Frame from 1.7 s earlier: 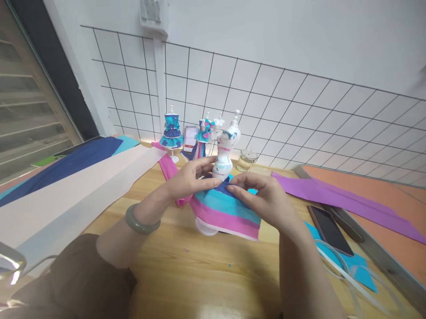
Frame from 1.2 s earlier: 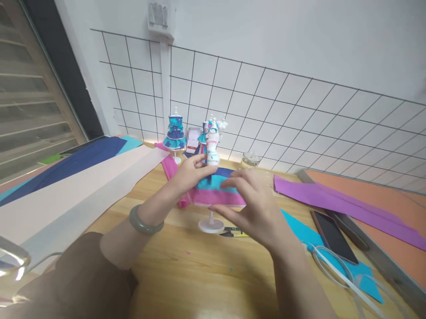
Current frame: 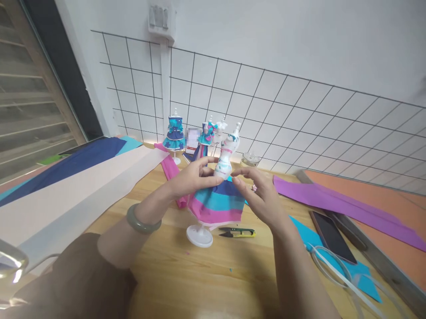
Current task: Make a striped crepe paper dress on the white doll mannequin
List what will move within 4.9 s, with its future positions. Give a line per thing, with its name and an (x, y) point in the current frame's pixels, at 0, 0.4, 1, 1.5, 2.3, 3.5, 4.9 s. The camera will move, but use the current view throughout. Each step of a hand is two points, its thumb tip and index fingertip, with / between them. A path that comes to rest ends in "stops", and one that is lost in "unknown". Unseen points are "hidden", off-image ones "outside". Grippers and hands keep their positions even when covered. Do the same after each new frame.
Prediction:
white doll mannequin: (224, 166) (227, 170) (229, 169) (227, 166) (231, 170) (209, 156) (229, 169)
striped crepe paper skirt: (218, 201) (219, 206) (220, 205) (219, 203) (225, 209) (207, 183) (220, 206)
left hand: (223, 179)/(223, 161) (225, 185)/(229, 165) (228, 186)/(239, 173) (225, 186)/(234, 167) (227, 189)/(238, 178) (215, 163)/(216, 164) (226, 184)/(231, 160)
right hand: (234, 181)/(232, 180) (228, 187)/(225, 192) (229, 185)/(227, 191) (231, 191)/(228, 194) (230, 188)/(230, 192) (214, 195)/(207, 193) (227, 188)/(229, 196)

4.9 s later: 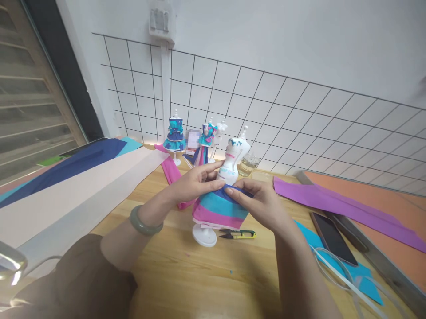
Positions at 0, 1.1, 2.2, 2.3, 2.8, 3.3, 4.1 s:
white doll mannequin: (230, 170) (230, 171) (228, 163) (228, 163) (230, 165) (230, 164) (212, 150)
striped crepe paper skirt: (220, 207) (222, 208) (219, 194) (219, 194) (221, 195) (220, 197) (224, 182)
left hand: (226, 185)/(232, 162) (227, 187)/(236, 164) (224, 178)/(228, 153) (225, 179)/(228, 154) (227, 180)/(230, 157) (228, 179)/(229, 157) (215, 162)/(212, 147)
right hand: (227, 190)/(230, 198) (226, 187)/(229, 196) (228, 185)/(222, 183) (228, 184)/(224, 183) (230, 183)/(228, 184) (229, 183)/(227, 183) (239, 173)/(241, 161)

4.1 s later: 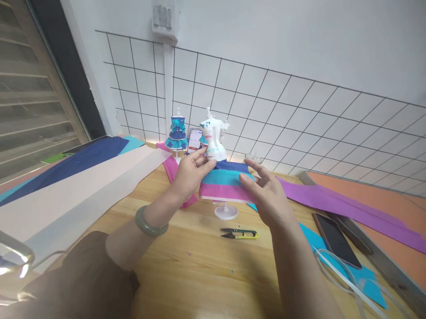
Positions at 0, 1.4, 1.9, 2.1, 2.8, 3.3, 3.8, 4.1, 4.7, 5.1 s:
white doll mannequin: (215, 149) (232, 163) (234, 163) (233, 162) (234, 164) (233, 165) (232, 168) (230, 167) (230, 173) (230, 176)
striped crepe paper skirt: (226, 182) (233, 199) (230, 200) (230, 198) (229, 202) (229, 203) (228, 206) (231, 203) (226, 212) (231, 211)
left hand: (218, 161)/(215, 146) (230, 177)/(230, 155) (231, 179)/(232, 154) (230, 178)/(229, 152) (231, 180)/(227, 151) (232, 182)/(230, 154) (231, 182)/(231, 157) (230, 179)/(227, 156) (231, 180)/(234, 176) (227, 173)/(230, 180)
right hand: (242, 173)/(243, 160) (245, 179)/(246, 174) (236, 190)/(233, 191) (234, 190)/(230, 189) (235, 182)/(234, 187) (235, 181)/(235, 188) (232, 181)/(242, 187) (248, 173)/(249, 182) (230, 183)/(237, 168) (233, 185)/(237, 168)

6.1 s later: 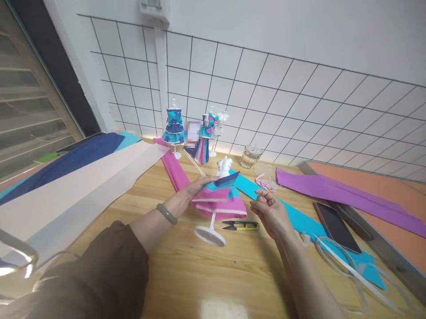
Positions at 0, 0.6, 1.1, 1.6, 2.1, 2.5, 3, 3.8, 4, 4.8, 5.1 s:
white doll mannequin: (223, 172) (221, 175) (223, 170) (207, 150) (211, 146) (213, 149) (215, 149) (220, 154) stops
striped crepe paper skirt: (219, 196) (219, 198) (233, 198) (223, 175) (230, 168) (229, 172) (232, 172) (238, 178) (239, 180) stops
yellow and black thread snips: (241, 226) (241, 226) (241, 226) (237, 228) (261, 203) (258, 206) (242, 212) (248, 210) stops
left hand: (221, 179)/(224, 183) (219, 180)/(222, 183) (228, 177)/(228, 171) (215, 156)/(213, 151) (221, 150)/(217, 150) (222, 155)/(213, 148) (223, 156)/(214, 147) (228, 162)/(220, 153) stops
right hand: (250, 199)/(256, 193) (249, 198)/(247, 197) (260, 192)/(257, 194) (238, 233)/(235, 226) (254, 196)/(257, 203) (265, 197)/(245, 200) (241, 199)/(230, 204) (247, 197)/(241, 210) (247, 197)/(243, 212) (247, 198)/(246, 212) (247, 197)/(246, 209)

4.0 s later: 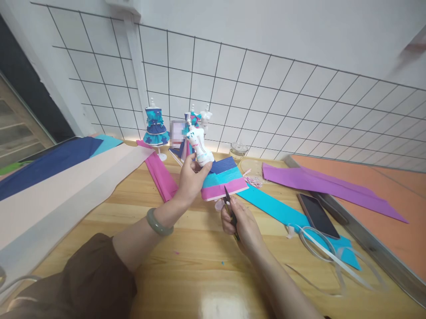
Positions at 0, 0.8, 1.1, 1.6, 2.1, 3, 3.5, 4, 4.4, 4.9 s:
white doll mannequin: (202, 155) (203, 156) (203, 157) (206, 158) (208, 159) (209, 158) (214, 162) stops
striped crepe paper skirt: (223, 179) (224, 181) (223, 181) (225, 182) (227, 184) (229, 185) (233, 189) stops
left hand: (211, 163)/(202, 154) (212, 164)/(203, 155) (211, 164)/(203, 156) (214, 166)/(205, 157) (216, 168)/(207, 158) (217, 168)/(208, 158) (221, 173)/(213, 161) stops
right hand: (230, 196)/(227, 212) (230, 198)/(230, 212) (230, 197)/(230, 209) (231, 196)/(230, 218) (232, 196)/(232, 220) (232, 196)/(233, 221) (233, 196)/(233, 216) (233, 196)/(233, 215) (232, 196)/(234, 217) (232, 197)/(236, 218)

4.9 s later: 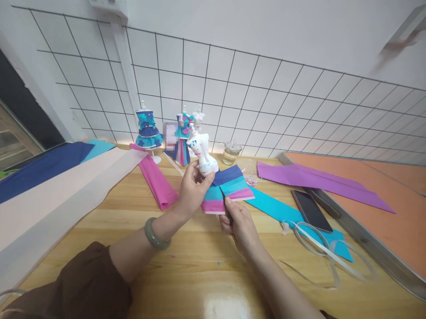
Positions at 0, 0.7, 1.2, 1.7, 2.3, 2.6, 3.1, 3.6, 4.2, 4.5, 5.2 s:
white doll mannequin: (207, 163) (205, 161) (209, 164) (210, 166) (212, 168) stops
yellow and black thread snips: (226, 207) (226, 208) (228, 208) (229, 210) (229, 209) (229, 207) (229, 205) (229, 199) stops
left hand: (214, 173)/(206, 162) (212, 171)/(205, 160) (216, 176)/(208, 163) (217, 177)/(209, 164) (218, 179)/(212, 166) (219, 179)/(212, 166) (219, 179)/(212, 166) (220, 178)/(216, 166) stops

